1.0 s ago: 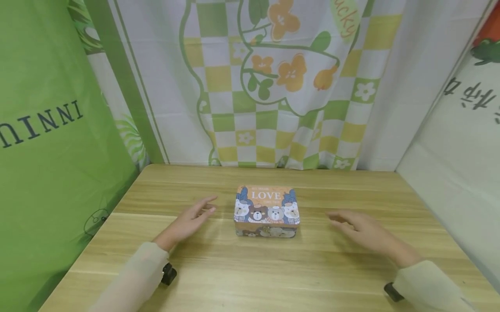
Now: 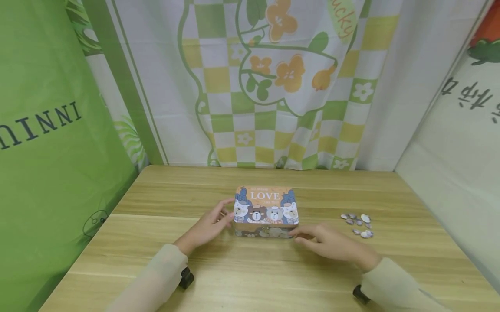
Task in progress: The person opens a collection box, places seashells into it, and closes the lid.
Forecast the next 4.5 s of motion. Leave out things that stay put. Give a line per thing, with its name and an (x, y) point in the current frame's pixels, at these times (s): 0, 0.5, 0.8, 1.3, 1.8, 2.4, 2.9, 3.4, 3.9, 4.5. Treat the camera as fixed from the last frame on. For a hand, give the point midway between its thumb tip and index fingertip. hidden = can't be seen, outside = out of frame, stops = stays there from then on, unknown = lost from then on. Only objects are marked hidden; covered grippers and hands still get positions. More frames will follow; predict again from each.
left hand: (240, 206) (242, 207) (242, 207) (243, 207) (244, 204) (242, 203) (242, 199) (242, 193) (240, 184) (239, 175)
right hand: (296, 236) (279, 239) (277, 240) (272, 237) (272, 233) (273, 224) (294, 213) (307, 196) (304, 186) (301, 177)

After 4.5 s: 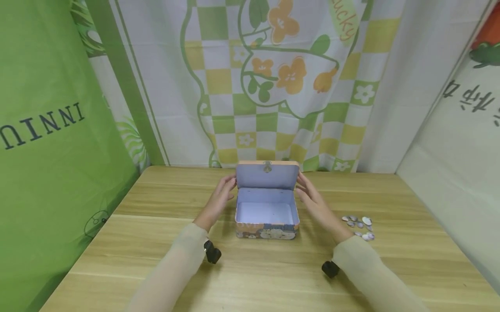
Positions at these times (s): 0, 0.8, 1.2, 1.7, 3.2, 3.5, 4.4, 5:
left hand: (240, 176) (243, 173) (245, 178) (247, 179) (250, 205) (250, 205) unknown
right hand: (302, 179) (297, 177) (296, 179) (295, 181) (315, 188) (327, 192) (354, 216) (353, 216)

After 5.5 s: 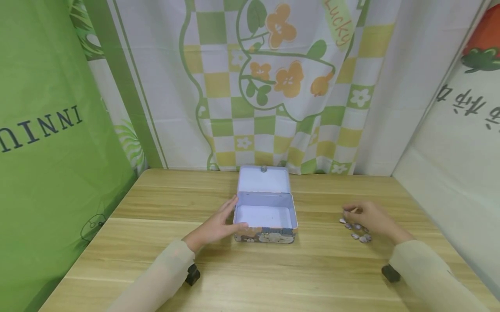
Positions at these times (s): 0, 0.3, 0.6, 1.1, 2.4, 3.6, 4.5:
small gray seashell: (346, 213) (335, 205) (319, 200) (290, 199) (252, 210) (251, 220) (251, 220)
right hand: (346, 211) (335, 203) (320, 199) (291, 199) (253, 209) (278, 202) (329, 209)

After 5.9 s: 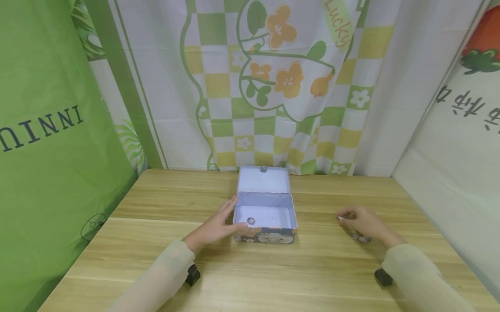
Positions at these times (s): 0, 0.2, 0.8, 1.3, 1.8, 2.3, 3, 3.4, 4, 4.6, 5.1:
small white seashell: (341, 218) (337, 214) (319, 205) (294, 203) (273, 208) (263, 212) (264, 221) stops
right hand: (341, 216) (338, 213) (321, 204) (296, 204) (277, 208) (266, 212) (265, 212) (271, 209) (290, 207) (327, 208) (342, 217)

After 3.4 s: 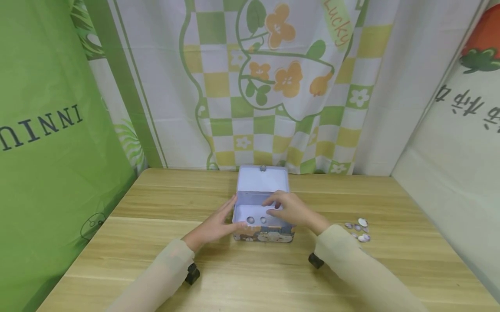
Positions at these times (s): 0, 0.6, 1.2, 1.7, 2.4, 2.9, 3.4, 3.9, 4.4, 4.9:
small purple-gray seashell: (348, 225) hidden hidden hidden (347, 224) (345, 223) (333, 212) (312, 204) (289, 205) (276, 209)
right hand: (270, 208) (289, 206) (326, 207) (341, 216) (347, 224) (346, 222) (335, 211) (315, 204) (292, 205) (278, 209)

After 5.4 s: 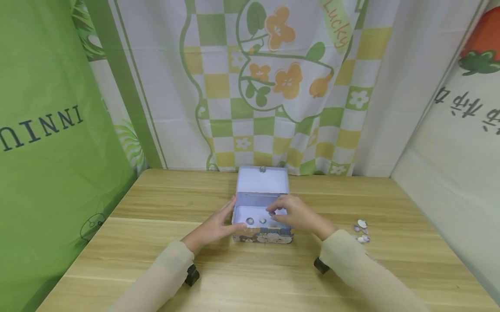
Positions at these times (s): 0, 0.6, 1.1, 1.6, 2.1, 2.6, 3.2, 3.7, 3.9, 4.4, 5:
larger white seashell: (362, 224) (362, 224) (362, 224) hidden hidden hidden (362, 223) (363, 223) (362, 221) (354, 212) (329, 205)
right hand: (274, 214) (274, 214) (283, 211) (309, 206) (342, 212) (359, 219) (361, 222) (362, 222) (362, 221) (355, 211) (332, 204)

